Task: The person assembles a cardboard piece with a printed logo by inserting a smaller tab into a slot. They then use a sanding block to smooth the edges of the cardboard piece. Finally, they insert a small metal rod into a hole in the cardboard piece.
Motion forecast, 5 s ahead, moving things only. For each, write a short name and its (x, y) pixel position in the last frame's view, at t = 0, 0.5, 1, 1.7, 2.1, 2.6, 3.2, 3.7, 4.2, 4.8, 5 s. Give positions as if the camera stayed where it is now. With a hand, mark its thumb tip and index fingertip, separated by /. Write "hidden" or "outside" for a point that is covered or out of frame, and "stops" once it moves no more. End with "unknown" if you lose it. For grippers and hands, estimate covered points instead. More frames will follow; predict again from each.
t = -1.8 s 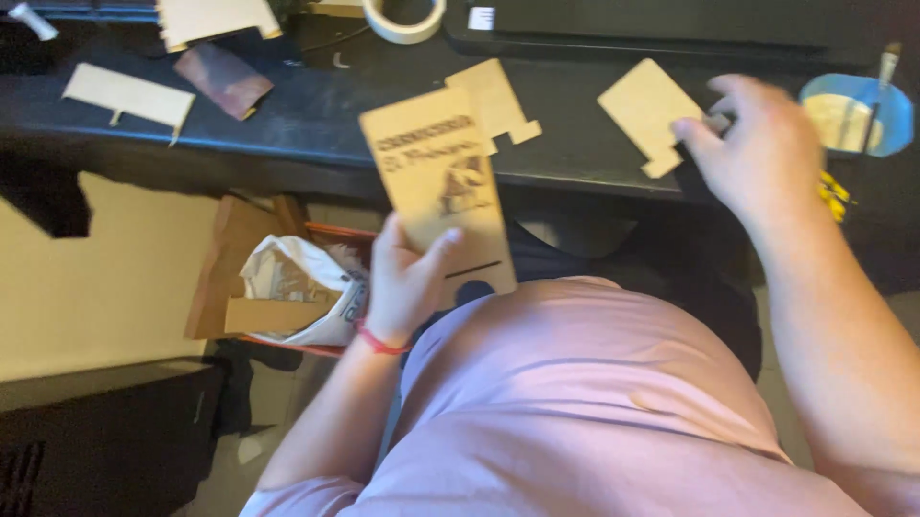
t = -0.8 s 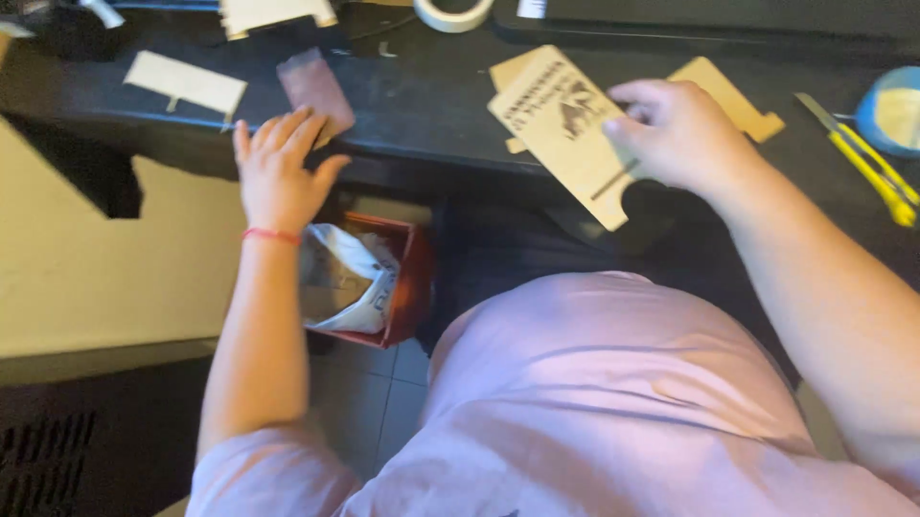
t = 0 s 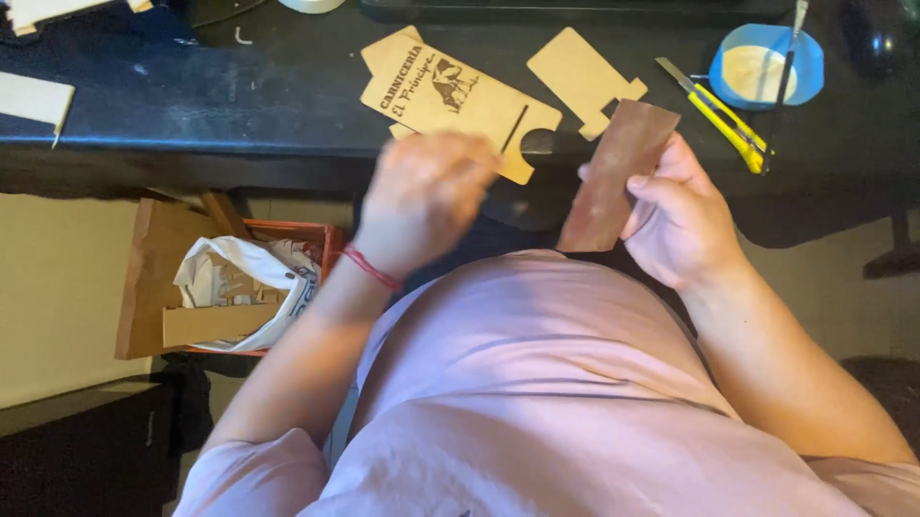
engraved board with cow logo and slot: (460, 109) (466, 111) (429, 123) (458, 122) (492, 149) (552, 199) (527, 148) (394, 118) (394, 139) (437, 228) (480, 263)
folded reddish-brown sandpaper: (618, 175) (599, 145) (487, 151) (514, 207) (518, 212) (570, 248) (555, 233) (597, 228) (553, 228) (529, 231) (537, 258)
left hand: (483, 177)/(504, 164) (442, 149)/(466, 160) (455, 165)/(468, 165) (471, 211)/(485, 174) (489, 230)/(504, 204) (514, 240)/(513, 179) (499, 229)/(520, 218) (439, 180)/(469, 151) (466, 196)/(475, 175) (484, 216)/(501, 169) (506, 259)/(511, 185)
right hand: (631, 184)/(629, 145) (570, 189)/(604, 76) (488, 178)/(474, 116) (507, 264)/(522, 151) (541, 199)/(533, 148) (544, 188)/(543, 176) (548, 185)/(550, 171) (601, 237)/(555, 152) (552, 223)/(516, 208) (538, 216)/(531, 229) (526, 234)/(521, 254)

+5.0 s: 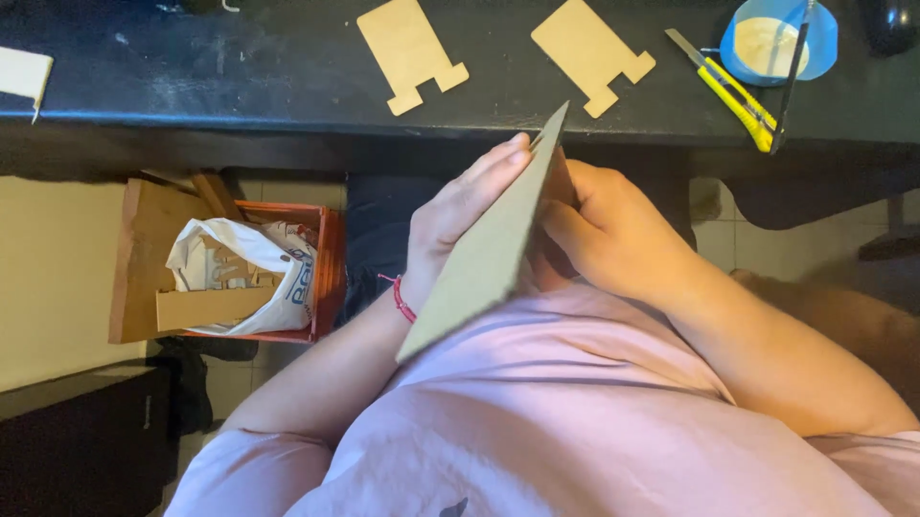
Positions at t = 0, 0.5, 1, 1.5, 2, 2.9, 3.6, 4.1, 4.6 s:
engraved board with cow logo and slot: (492, 241) (442, 210) (488, 247) (458, 218) (466, 232) (562, 301) (572, 298) (563, 301) (581, 293)
folded reddish-brown sandpaper: (549, 237) (552, 223) (563, 249) (564, 235) (567, 234) hidden (550, 180) (528, 187) (535, 172)
left hand: (519, 237)/(524, 159) (491, 210)/(503, 169) (506, 262)/(528, 172) (494, 202)/(509, 151) (503, 210)/(512, 163) (547, 244)/(561, 217) (555, 254)/(565, 225) (547, 256)/(554, 207) (544, 248)/(575, 210)
right hand: (536, 213)/(531, 233) (550, 166)/(567, 226) (540, 176)/(546, 239) (537, 192)/(549, 242) (530, 181)/(549, 210) (554, 169)/(538, 175) (568, 188)/(564, 172) (556, 186)/(563, 178) (547, 197)/(557, 209)

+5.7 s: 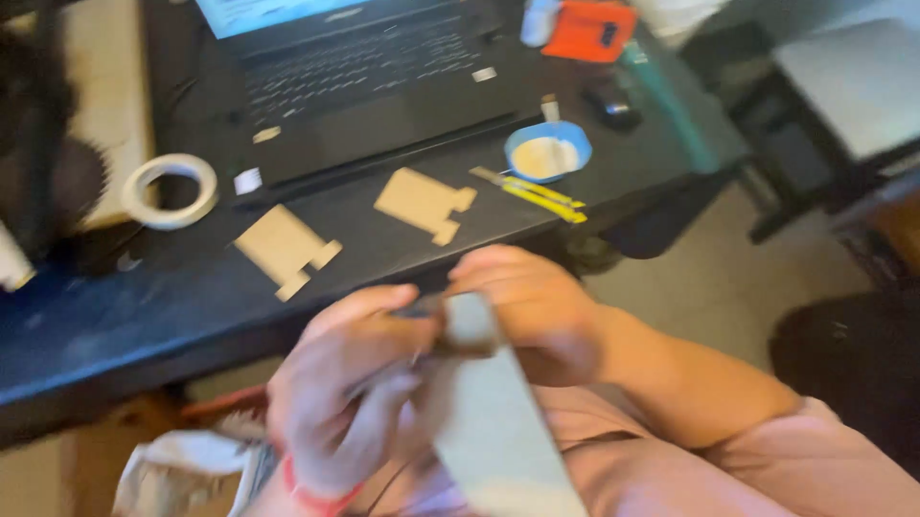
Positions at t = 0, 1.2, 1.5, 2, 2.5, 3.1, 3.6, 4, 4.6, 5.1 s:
engraved board with cow logo and slot: (496, 409) (351, 294) (348, 249) (367, 239) (375, 241) (377, 240) (373, 231) (379, 240) stops
folded reddish-brown sandpaper: (428, 337) (375, 248) (350, 220) (389, 247) (364, 228) (347, 221) (342, 216) (379, 236) (353, 215) (373, 230)
left hand: (406, 370)/(418, 337) (308, 352)/(279, 310) (342, 292)/(327, 237) (354, 257)/(348, 239) (363, 260)/(351, 252) (359, 256)/(356, 252) (362, 253)/(351, 250) (350, 262)/(356, 234) (350, 261)/(360, 251) (356, 259)/(357, 247)
right hand: (470, 363)/(457, 340) (406, 260)/(430, 271) (378, 230)/(395, 237) (406, 266)/(412, 257) (391, 246)/(409, 255) (394, 250)/(409, 254) (379, 239)/(401, 245) (403, 270)/(392, 242) (385, 247)/(399, 245) (395, 257)/(409, 255)

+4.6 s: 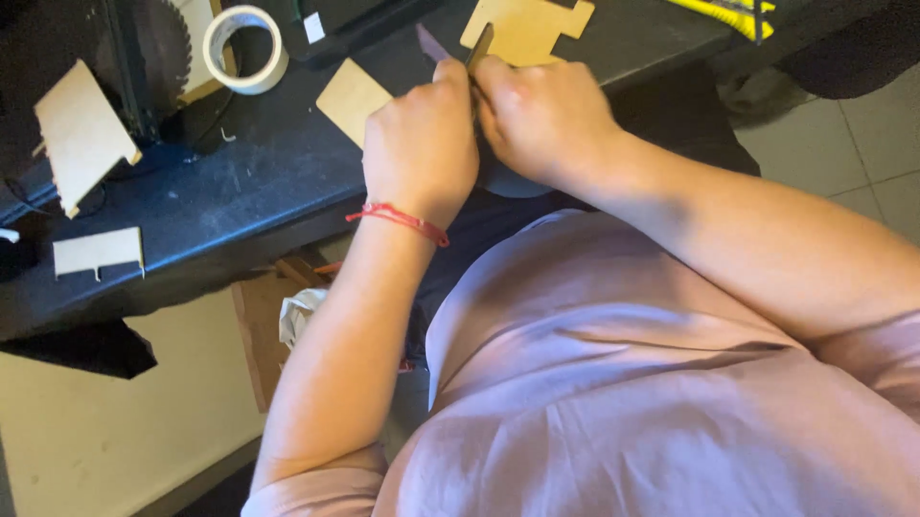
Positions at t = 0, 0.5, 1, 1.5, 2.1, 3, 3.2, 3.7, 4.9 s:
folded reddish-brown sandpaper: (438, 52) (465, 73) (474, 83) (437, 55) (426, 48) (436, 60) (443, 68) (426, 54) (492, 92)
left hand: (438, 116)/(450, 103) (446, 113)/(446, 97) (441, 116)/(443, 77) (444, 110)/(426, 48) (444, 110)/(445, 100) (449, 116)/(449, 104) (440, 125)/(452, 106) (460, 101)/(444, 102) (440, 117)/(443, 99)
right hand: (480, 95)/(497, 91) (493, 108)/(510, 104) (495, 104)/(513, 104) (491, 97)/(509, 98) (472, 88)/(495, 89) (484, 94)/(519, 103) (498, 98)/(532, 108) (482, 91)/(511, 98) (518, 99)/(554, 113)

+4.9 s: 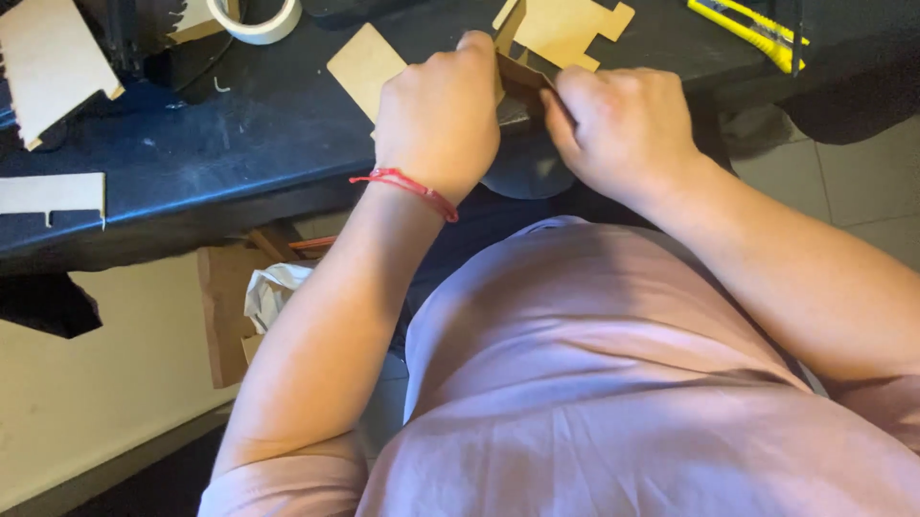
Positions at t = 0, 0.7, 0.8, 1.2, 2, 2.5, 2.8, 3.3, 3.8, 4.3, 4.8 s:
folded reddish-brown sandpaper: (523, 80) (695, 142) (680, 143) (569, 115) (528, 80) (524, 89) (540, 88) (534, 100) (532, 89) stops
left hand: (465, 98)/(471, 79) (482, 94)/(461, 76) (482, 93)/(459, 80) (489, 97)/(470, 78) (458, 105)/(470, 81) (458, 109)/(471, 83) (457, 111)/(475, 82) (468, 103)/(478, 73) (478, 92)/(479, 81) (470, 94)/(472, 83) (465, 100)/(470, 80)
right hand: (549, 92)/(583, 112) (730, 164)/(756, 197) (712, 172)/(698, 134) (614, 147)/(591, 107) (609, 123)/(550, 93) (601, 126)/(538, 88) (600, 111)/(546, 67) (589, 127)/(542, 76) (571, 99)/(528, 69) (585, 93)/(548, 46) (595, 109)/(560, 74)

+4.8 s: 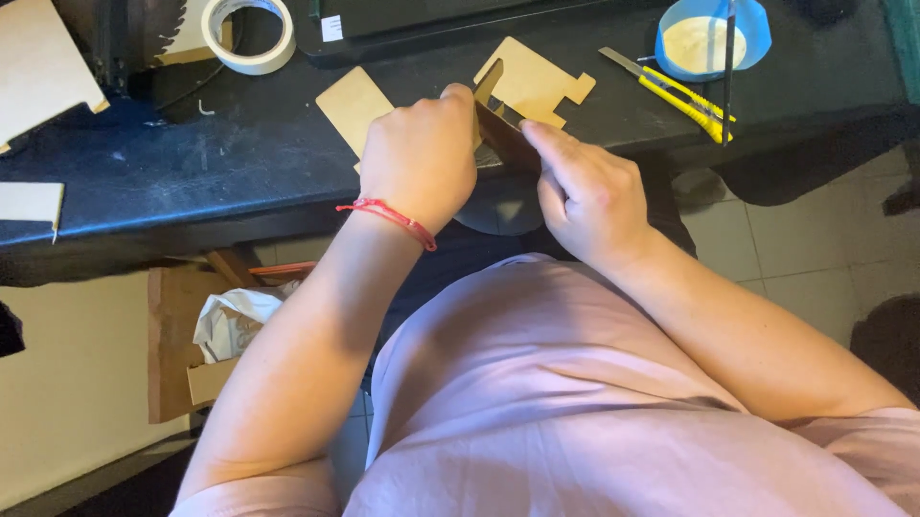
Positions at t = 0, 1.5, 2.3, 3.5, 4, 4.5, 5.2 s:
engraved board with cow logo and slot: (483, 101) (525, 14) (535, 25) (541, 24) (552, 53) outside (574, 66)
folded reddish-brown sandpaper: (509, 141) (578, 68) (558, 66) (548, 48) (583, 80) (574, 57) (578, 101)
left hand: (444, 143)/(450, 126) (503, 64)/(475, 59) (511, 76)/(489, 67) (513, 77)/(486, 48) (530, 102)/(498, 125) (495, 64)/(443, 109) (519, 136)/(499, 165)
right hand: (560, 160)/(531, 128) (635, 96)/(615, 59) (609, 99)/(578, 67) (622, 79)/(593, 52) (643, 112)/(614, 96) (679, 123)/(637, 106) (624, 99)/(606, 102)

